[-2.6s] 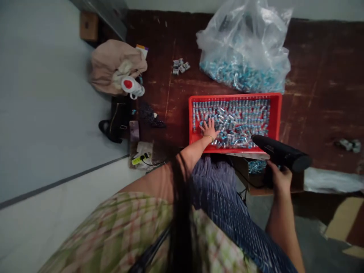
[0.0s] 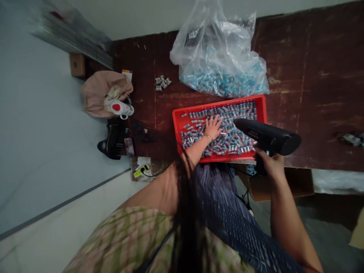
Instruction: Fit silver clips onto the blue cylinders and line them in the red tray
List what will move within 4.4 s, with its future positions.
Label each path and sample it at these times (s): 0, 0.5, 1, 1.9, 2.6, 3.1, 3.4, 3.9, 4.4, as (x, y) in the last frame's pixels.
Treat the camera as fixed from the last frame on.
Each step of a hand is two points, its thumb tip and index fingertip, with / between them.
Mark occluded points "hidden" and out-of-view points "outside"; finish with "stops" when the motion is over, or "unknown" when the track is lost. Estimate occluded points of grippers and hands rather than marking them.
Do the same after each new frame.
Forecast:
black hair dryer: (268, 138) (273, 148) (311, 156) (237, 149) (229, 153) (256, 153) (253, 155) (236, 147) (293, 146)
left hand: (220, 130)/(222, 120) (203, 138)/(201, 128) (238, 148)/(245, 140) (181, 147)/(182, 139) (193, 152)/(188, 140) (192, 130)/(186, 120) (211, 139)/(211, 128) (193, 132)/(192, 123) (223, 125)/(221, 115)
right hand: (254, 149)/(259, 149) (263, 157)/(266, 158) (287, 163)/(293, 164) (234, 162)/(238, 161) (225, 167)/(232, 166) (243, 165)/(249, 164) (243, 168)/(248, 164) (230, 160)/(235, 157) (275, 155)/(279, 154)

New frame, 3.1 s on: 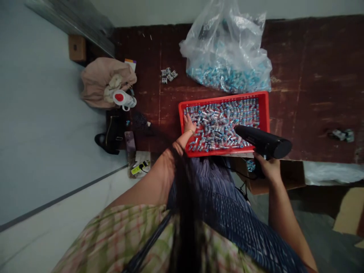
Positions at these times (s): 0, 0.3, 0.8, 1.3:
black hair dryer: (264, 143) (261, 145) (246, 137) (297, 135)
left hand: (197, 124)/(190, 114) (216, 133)/(215, 122) (198, 126)/(197, 117) (227, 120)/(225, 110)
right hand: (252, 153)/(257, 154) (252, 157)/(255, 154) (242, 148)/(244, 146) (282, 144)/(284, 144)

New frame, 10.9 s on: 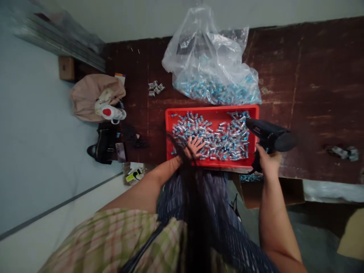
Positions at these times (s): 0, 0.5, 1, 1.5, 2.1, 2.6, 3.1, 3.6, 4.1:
black hair dryer: (271, 135) (245, 158) (208, 152) (195, 149) (224, 156) (227, 165) (259, 173) (285, 174) (296, 170)
left hand: (202, 154)/(207, 144) (192, 136)/(190, 126) (161, 150)/(158, 141) (157, 156)/(156, 148) (194, 147)/(190, 138) (163, 145)/(164, 138) (199, 147)/(202, 136) (227, 148)/(235, 142) (243, 128)/(248, 122)
right hand: (255, 144)/(258, 144) (237, 168)/(241, 170) (202, 166)/(207, 165) (189, 164)/(194, 162) (211, 169)/(220, 166) (216, 177)/(222, 178) (243, 180)/(247, 180) (265, 180)/(267, 181) (278, 174)/(278, 176)

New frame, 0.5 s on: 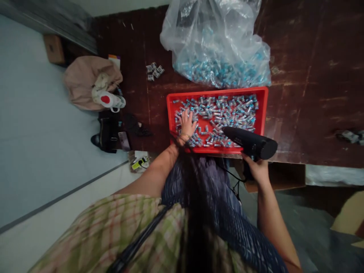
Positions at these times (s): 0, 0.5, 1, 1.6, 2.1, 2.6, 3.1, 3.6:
black hair dryer: (251, 143) (213, 138) (200, 135) (230, 141) (232, 151) (266, 157) (293, 158) (306, 153)
left hand: (195, 122)/(193, 112) (164, 138)/(161, 129) (161, 144)/(159, 136) (197, 135)/(193, 126) (166, 133)/(166, 126) (203, 135)/(206, 123) (232, 134)/(240, 128) (249, 113)/(254, 107)
right hand: (243, 154)/(246, 155) (207, 152)/(212, 151) (193, 150)/(199, 148) (217, 154)/(225, 152) (221, 162)/(227, 163) (249, 164)/(252, 165) (272, 164)/(273, 165) (286, 158)/(285, 160)

